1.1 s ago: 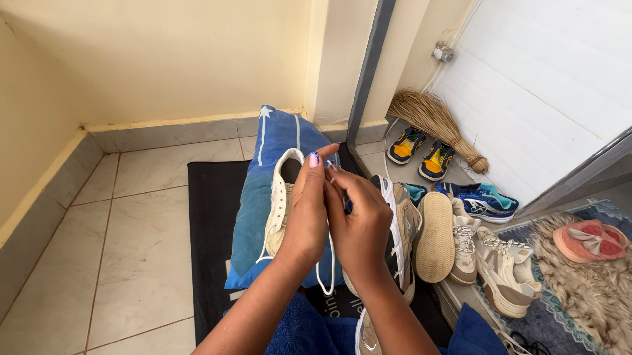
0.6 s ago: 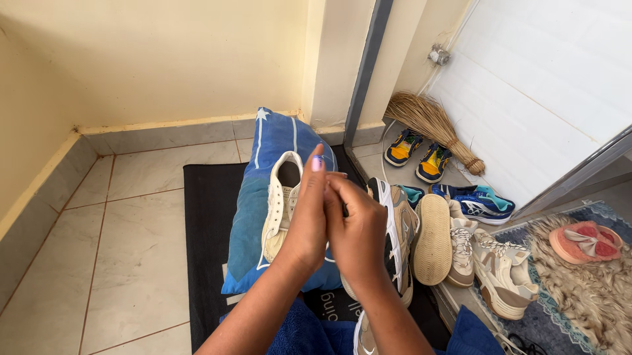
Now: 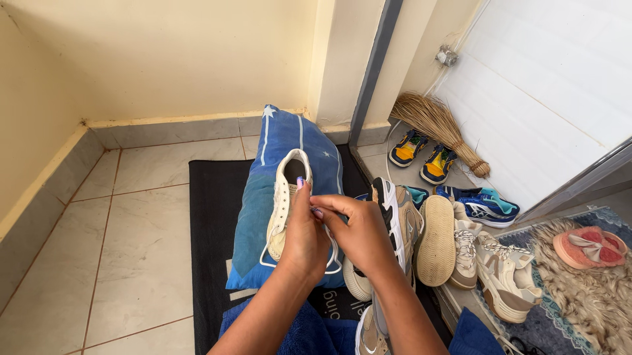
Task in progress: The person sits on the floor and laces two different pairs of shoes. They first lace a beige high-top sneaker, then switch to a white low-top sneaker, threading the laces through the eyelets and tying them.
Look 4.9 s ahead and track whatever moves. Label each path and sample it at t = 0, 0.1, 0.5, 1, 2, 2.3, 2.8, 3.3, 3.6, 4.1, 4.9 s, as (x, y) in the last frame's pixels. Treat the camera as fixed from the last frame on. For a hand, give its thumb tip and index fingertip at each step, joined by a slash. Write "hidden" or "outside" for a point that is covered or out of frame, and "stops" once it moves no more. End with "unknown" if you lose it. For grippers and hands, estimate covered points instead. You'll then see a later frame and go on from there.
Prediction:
white shoelace: (336, 258) (329, 260) (405, 162) (365, 226) (278, 223) (275, 222) (181, 187) (262, 222) (267, 214) (263, 171) (292, 215)
left hand: (299, 181)/(319, 185) (317, 185)/(320, 182) (303, 229)/(307, 229) (248, 173)/(244, 171) (270, 221)/(275, 213) (270, 216)/(271, 214) (46, 147)/(64, 148) (262, 243)/(260, 235) (268, 201)/(269, 217) (193, 114)/(219, 111) (286, 208)/(288, 205)
right hand: (318, 209)/(311, 196) (325, 200)/(318, 187) (526, 88)/(547, 61) (450, 140)/(454, 133) (278, 212)/(283, 209) (279, 217)/(280, 206) (319, 216)/(316, 203) (312, 221)/(309, 215) (275, 234)/(277, 201) (301, 189)/(299, 183) (292, 217)/(307, 218)

